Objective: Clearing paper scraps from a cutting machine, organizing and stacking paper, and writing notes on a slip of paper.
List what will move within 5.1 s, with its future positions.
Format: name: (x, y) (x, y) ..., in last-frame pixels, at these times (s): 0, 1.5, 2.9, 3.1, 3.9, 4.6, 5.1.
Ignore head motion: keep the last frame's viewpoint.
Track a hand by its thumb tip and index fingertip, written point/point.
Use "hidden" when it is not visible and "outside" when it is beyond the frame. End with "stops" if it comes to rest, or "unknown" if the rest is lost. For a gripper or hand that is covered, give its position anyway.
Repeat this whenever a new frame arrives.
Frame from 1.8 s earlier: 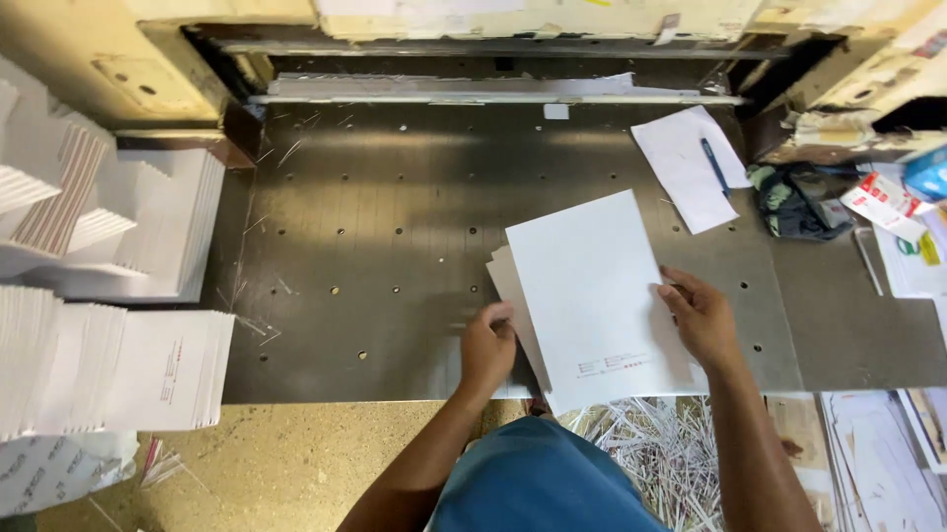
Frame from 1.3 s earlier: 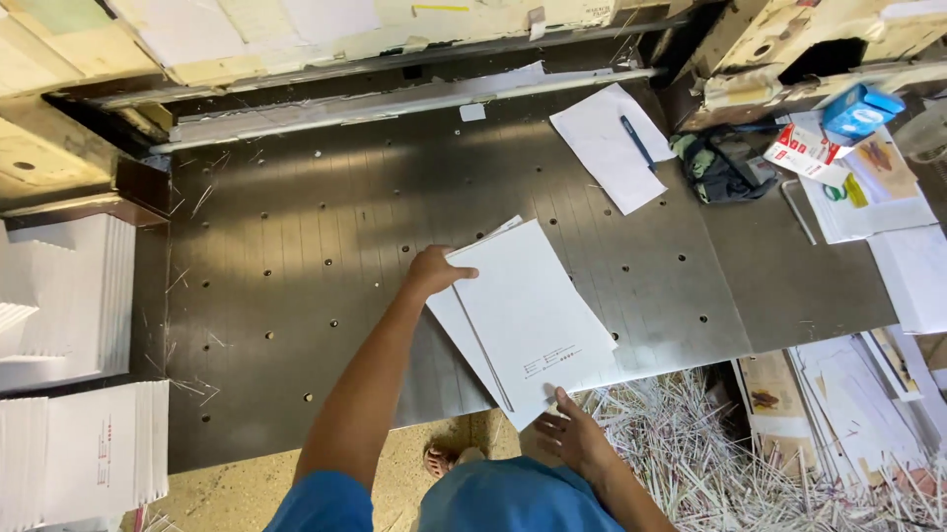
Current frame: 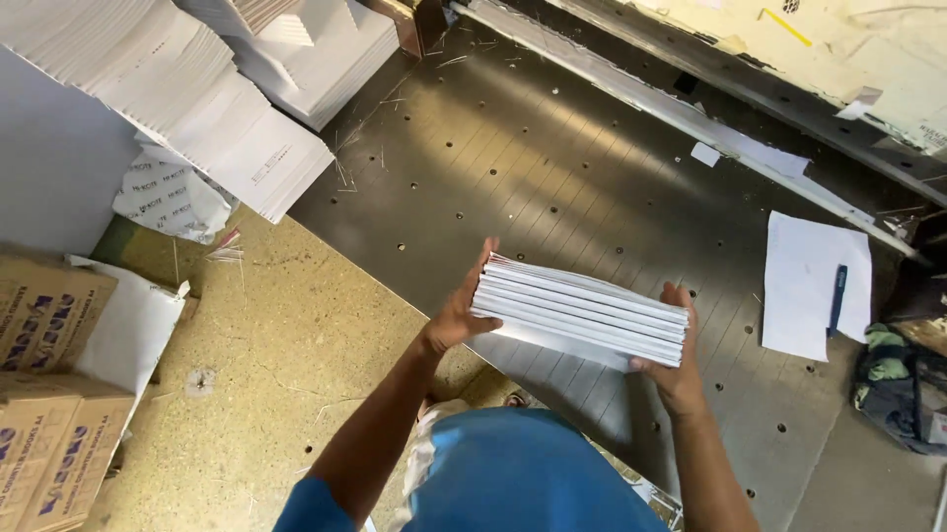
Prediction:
stack of white booklets: (580, 315) outside outside stops
left hand: (507, 320)/(492, 240) outside outside (59, 114)/(72, 118) (154, 168)/(171, 158) (120, 140)/(130, 120) (35, 108)/(20, 73)

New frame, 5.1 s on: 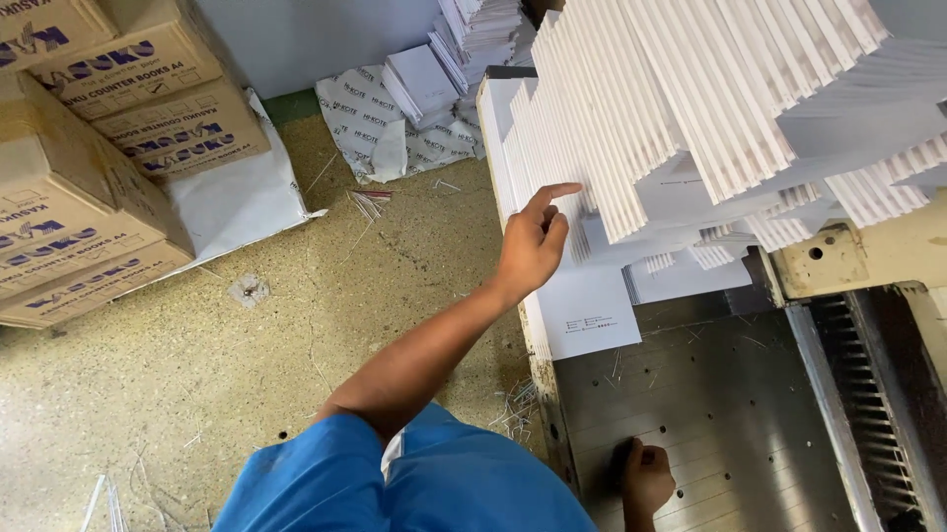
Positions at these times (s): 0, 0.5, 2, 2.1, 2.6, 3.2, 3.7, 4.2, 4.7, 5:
left hand: (559, 219)/(582, 190) (608, 174)/(636, 139) outside outside outside outside outside outside outside outside
right hand: (639, 439)/(640, 451) (639, 439)/(638, 454) outside outside outside outside outside outside outside outside

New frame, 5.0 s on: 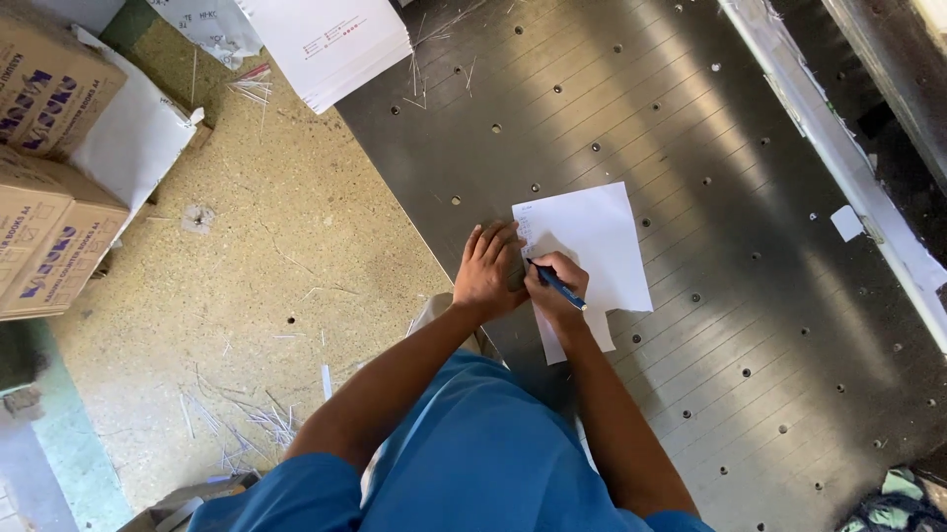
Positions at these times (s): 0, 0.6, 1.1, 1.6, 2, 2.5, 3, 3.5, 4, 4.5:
blue pen: (558, 284) (560, 281) (563, 281) (564, 282) (559, 288) (566, 287) (563, 287) (560, 286) (582, 279) (541, 276)
right hand: (535, 264)/(532, 261) (536, 265)/(534, 263) (538, 264)/(536, 263) (541, 263)/(539, 259) (538, 267)/(535, 264) (542, 264)/(538, 263) (538, 266)/(536, 266) (538, 264)/(536, 264) (555, 255)/(552, 252) (534, 252)/(530, 250)

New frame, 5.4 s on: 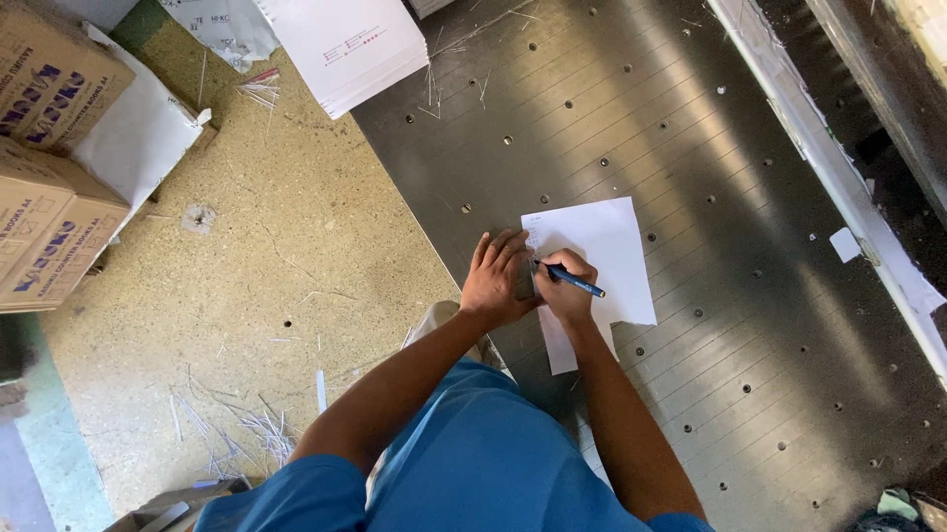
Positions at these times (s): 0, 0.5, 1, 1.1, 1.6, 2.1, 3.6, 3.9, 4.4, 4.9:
blue pen: (571, 279) (571, 284) (567, 293) (569, 295) (593, 281) (584, 279) (594, 260) (582, 242) stops
right hand: (544, 263)/(541, 262) (542, 271)/(541, 271) (542, 275)/(541, 275) (542, 276)/(540, 276) (556, 266)/(556, 265) (551, 267)/(548, 261) (560, 247)/(559, 244) (554, 237)/(558, 232) stops

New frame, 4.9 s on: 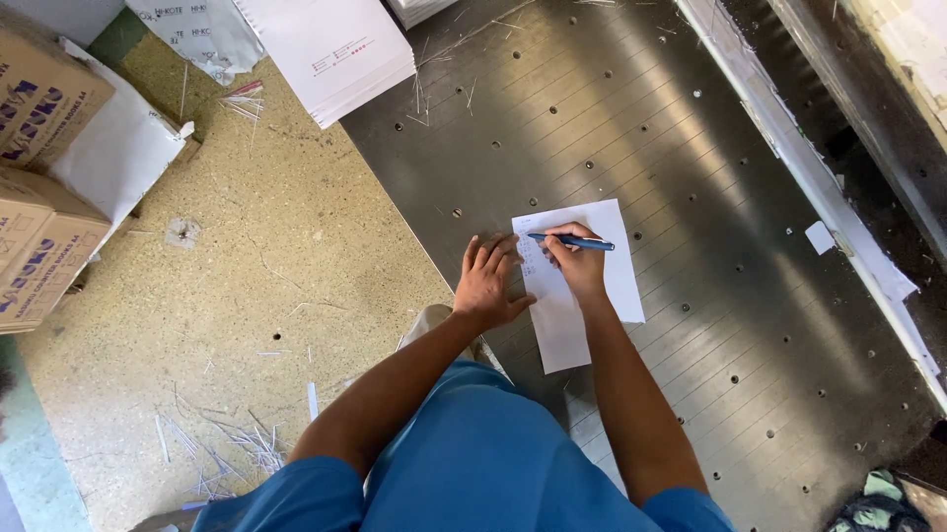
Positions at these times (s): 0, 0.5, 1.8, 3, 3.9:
white paper slip with torn corner: (579, 276) (579, 278) (578, 277) (578, 277) (780, 482)
blue pen: (573, 241) (577, 252) (575, 247) (580, 251) (464, 267)
left hand: (534, 299)/(522, 259) (534, 298)/(521, 260) (534, 298)/(521, 259) (535, 296)/(521, 258) (501, 290)/(493, 268)
right hand: (547, 237)/(546, 233) (551, 249)/(549, 247) (550, 244)/(549, 240) (553, 253)/(549, 252) (447, 248)/(422, 234)

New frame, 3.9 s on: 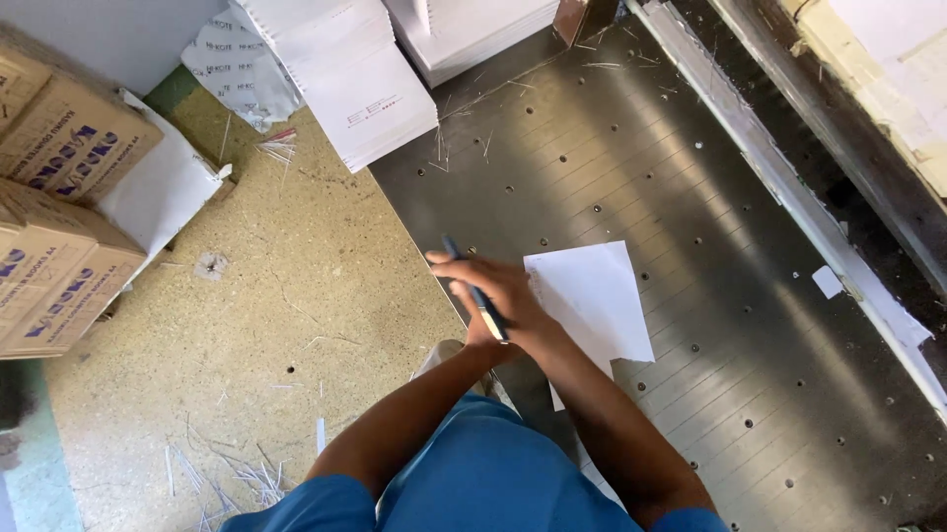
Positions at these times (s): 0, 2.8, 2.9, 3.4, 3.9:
blue pen: (476, 291) outside outside outside (811, 518)
left hand: (511, 320)/(504, 298) (584, 437)/(600, 428) (582, 444)/(601, 436) (598, 484)/(613, 477) (585, 488)/(610, 490)
right hand: (461, 274)/(439, 260) outside outside outside (734, 496)/(781, 523)

